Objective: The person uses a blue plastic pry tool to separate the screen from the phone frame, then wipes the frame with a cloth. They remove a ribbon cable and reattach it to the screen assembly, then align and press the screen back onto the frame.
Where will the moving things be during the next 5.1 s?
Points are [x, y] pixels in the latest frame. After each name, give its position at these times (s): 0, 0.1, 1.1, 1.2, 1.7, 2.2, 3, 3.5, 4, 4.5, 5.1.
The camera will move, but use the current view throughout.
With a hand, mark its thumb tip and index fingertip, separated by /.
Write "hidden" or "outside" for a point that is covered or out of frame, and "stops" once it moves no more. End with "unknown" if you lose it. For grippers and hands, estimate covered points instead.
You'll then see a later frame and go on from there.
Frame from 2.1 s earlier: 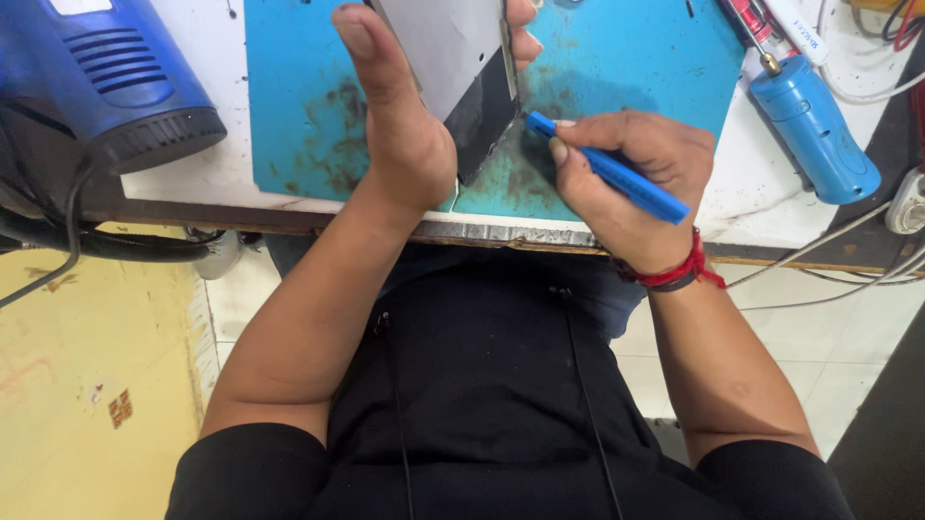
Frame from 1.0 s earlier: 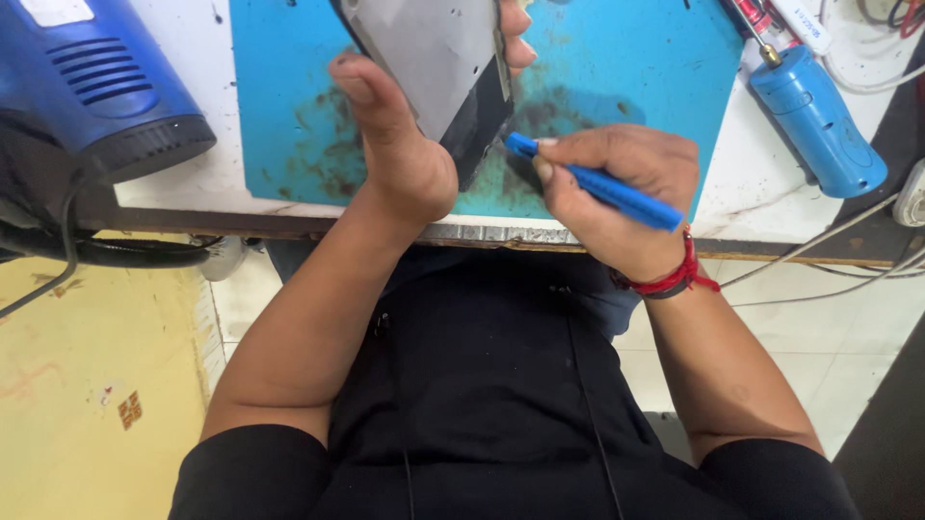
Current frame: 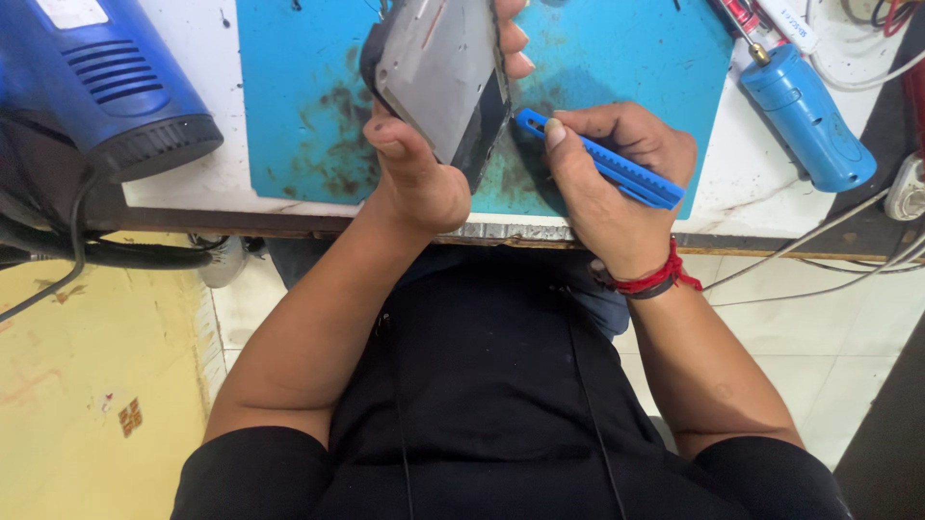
silver and black phone frame: [445, 75] [445, 79] [458, 121] [456, 120] [463, 101] [459, 107] [454, 72] [451, 96] [430, 137] [459, 151] [425, 122]
blue plastic cutter / pry tool: [600, 159] [595, 168] [593, 198] [592, 199] [586, 213] [592, 187] [579, 226] [564, 223] [527, 269] [564, 255] [522, 261]
left hand: [372, 146]/[485, 18] [380, 158]/[485, 23] [401, 198]/[492, 60] [397, 200]/[489, 58] [402, 183]/[501, 45] [389, 184]/[498, 48] [379, 151]/[497, 21] [383, 174]/[492, 25] [372, 236]/[471, 59] [406, 244]/[496, 72] [364, 213]/[464, 42]
right hand: [555, 129]/[555, 126] [555, 136]/[553, 136] [555, 167]/[557, 163] [550, 171]/[552, 167] [546, 186]/[550, 172] [550, 164]/[555, 149] [535, 199]/[539, 186] [530, 210]/[522, 194] [498, 246]/[491, 233] [529, 239]/[527, 224] [496, 244]/[489, 229]

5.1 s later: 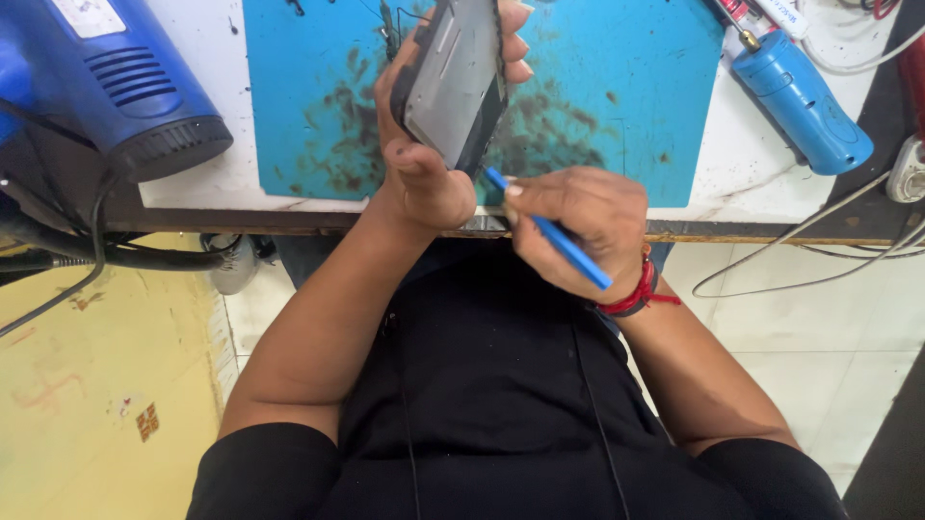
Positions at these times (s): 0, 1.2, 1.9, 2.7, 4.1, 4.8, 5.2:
silver and black phone frame: [457, 84] [444, 90] [393, 184] [398, 166] [415, 188] [428, 200] [435, 197]
blue plastic cutter / pry tool: [549, 230] [549, 238] [607, 193] [597, 170] [586, 175] [597, 174] [586, 173]
left hand: [402, 170]/[491, 7] [391, 171]/[483, 18] [504, 225]/[424, 113] [500, 205]/[421, 99] [506, 210]/[428, 131] [505, 209]/[436, 152] [507, 198]/[438, 163]
right hand: [522, 214]/[515, 198] [513, 218]/[511, 204] [555, 177]/[563, 156] [546, 159]/[550, 142] [541, 164]/[543, 146] [544, 154]/[548, 142] [539, 155]/[543, 140]

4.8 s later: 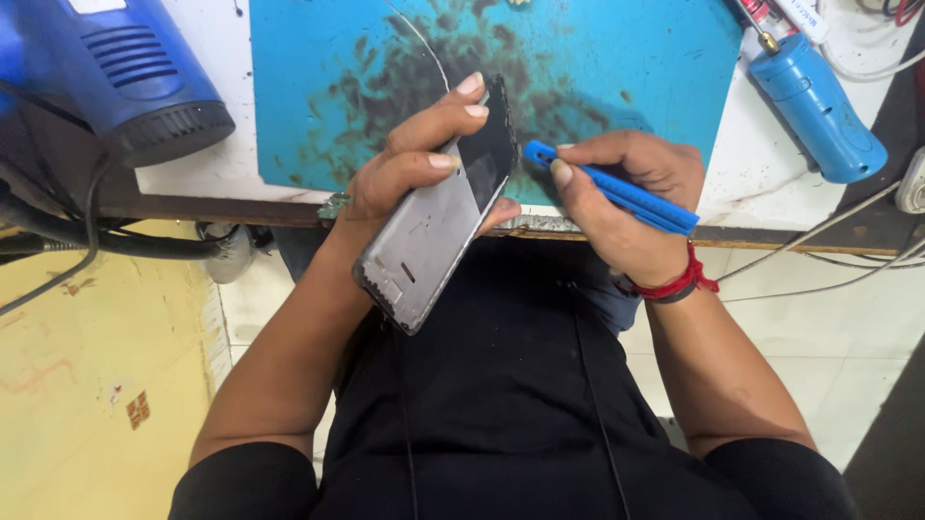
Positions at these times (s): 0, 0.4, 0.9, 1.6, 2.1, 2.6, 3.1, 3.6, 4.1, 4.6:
silver and black phone frame: [441, 209] [448, 207] [467, 218] [470, 221] [472, 220] [473, 221] [491, 184] [521, 146] stops
blue plastic cutter / pry tool: [611, 188] [600, 186] [606, 188] [604, 187] [602, 194] [597, 189] [658, 164] [660, 157] [659, 146] [652, 167]
left hand: [516, 219]/[453, 163] [519, 208]/[455, 174] [519, 200]/[473, 195] [521, 196]/[476, 208] [523, 197]/[478, 210] [523, 203]/[476, 211] [538, 212]/[494, 182] [548, 213]/[520, 134] [547, 195]/[523, 141] [543, 182]/[526, 150]
right hand: [559, 165]/[563, 153] [553, 166]/[558, 151] [556, 164]/[559, 156] [554, 165]/[558, 157] [555, 172]/[555, 166] [553, 161]/[555, 155] [632, 130]/[633, 121] [623, 126]/[627, 115] [623, 114]/[625, 106] [612, 133]/[610, 130]

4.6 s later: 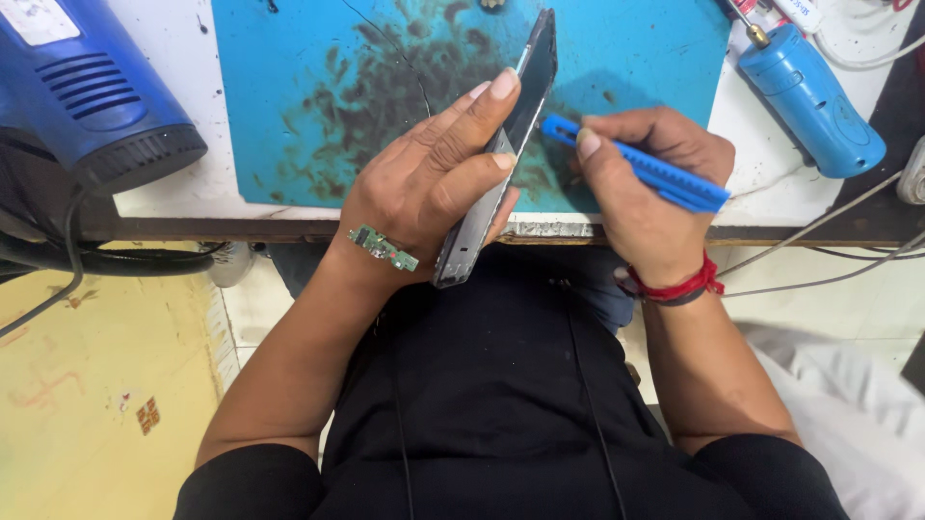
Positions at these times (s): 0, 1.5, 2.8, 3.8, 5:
silver and black phone frame: [502, 150] [500, 147] [491, 147] [495, 147] [512, 122]
blue plastic cutter / pry tool: [636, 163] [628, 148] [582, 259] [557, 316] [662, 265]
left hand: [522, 185]/[497, 155] [504, 189]/[486, 164] [515, 210]/[476, 153] [515, 218]/[482, 160] [509, 184]/[542, 160]
right hand: [593, 130]/[592, 126] [592, 114]/[592, 108] [533, 232]/[532, 227] [514, 285]/[516, 281] [628, 258]/[641, 227]

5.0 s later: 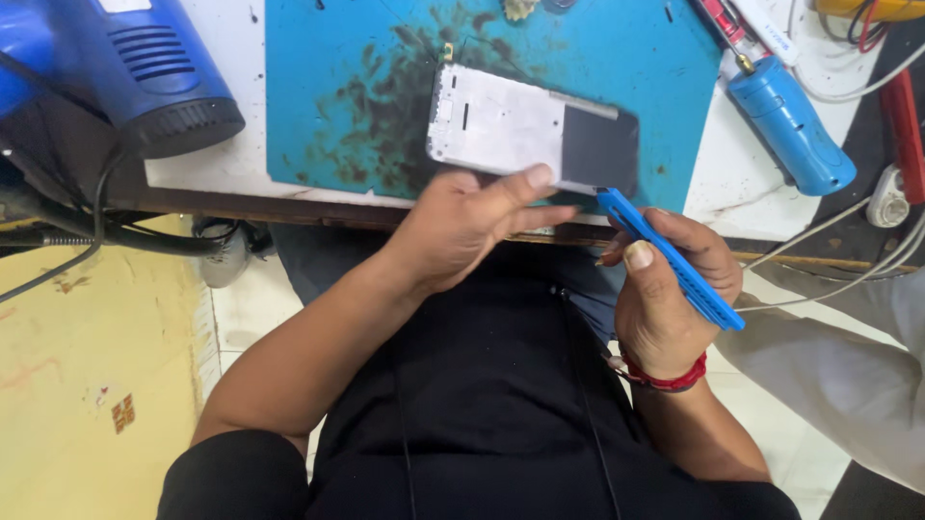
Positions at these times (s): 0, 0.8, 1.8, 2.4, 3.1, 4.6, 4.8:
silver and black phone frame: [532, 130] [518, 111] [518, 111] [518, 111] [528, 151] [527, 143] [526, 143]
blue plastic cutter / pry tool: [671, 259] [627, 286] [495, 408] [568, 292] [522, 133] [536, 124] [530, 125]
left hand: [534, 176]/[563, 160] [536, 239]/[537, 239] [380, 327]/[384, 318] [410, 248]/[368, 198] [464, 204]/[360, 27] [468, 192]/[368, 24] [467, 189]/[372, 26]
right hand: [640, 251]/[651, 224] [587, 281]/[591, 251] [485, 378]/[495, 363] [538, 280]/[549, 239] [483, 122]/[493, 97] [503, 103]/[503, 93] [498, 106]/[499, 93]

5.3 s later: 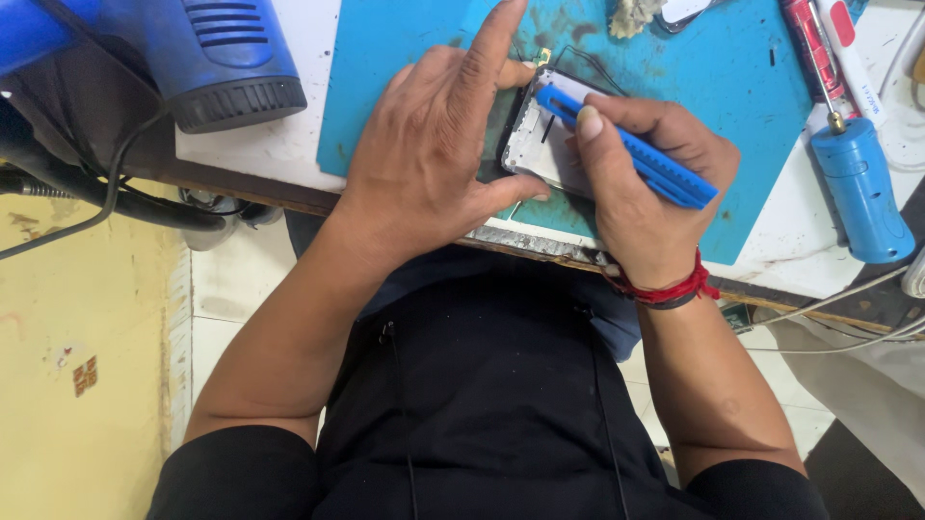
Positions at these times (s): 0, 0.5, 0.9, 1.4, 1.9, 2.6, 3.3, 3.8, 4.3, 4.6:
blue plastic cutter / pry tool: [626, 147] [630, 158] [622, 156] [602, 195] [599, 197] [598, 203] [597, 196] [598, 197] [599, 177] [613, 172]
left hand: [547, 196]/outside [546, 199]/[520, 1] [545, 198]/[517, 3] [538, 198]/[524, 17] [540, 199]/[530, 37] [540, 189]/[547, 35] [539, 192]/[551, 34] [542, 191]/[546, 42] [545, 193]/[555, 36] [535, 195]/[527, 29]
right hand: [596, 116]/[593, 117] [597, 126]/[596, 127] [593, 121]/[588, 125] [560, 175]/[558, 167] [556, 175]/[558, 165] [552, 186]/[556, 174] [553, 197]/[551, 175] [553, 198]/[549, 178] [557, 174]/[560, 151] [581, 156]/[586, 139]

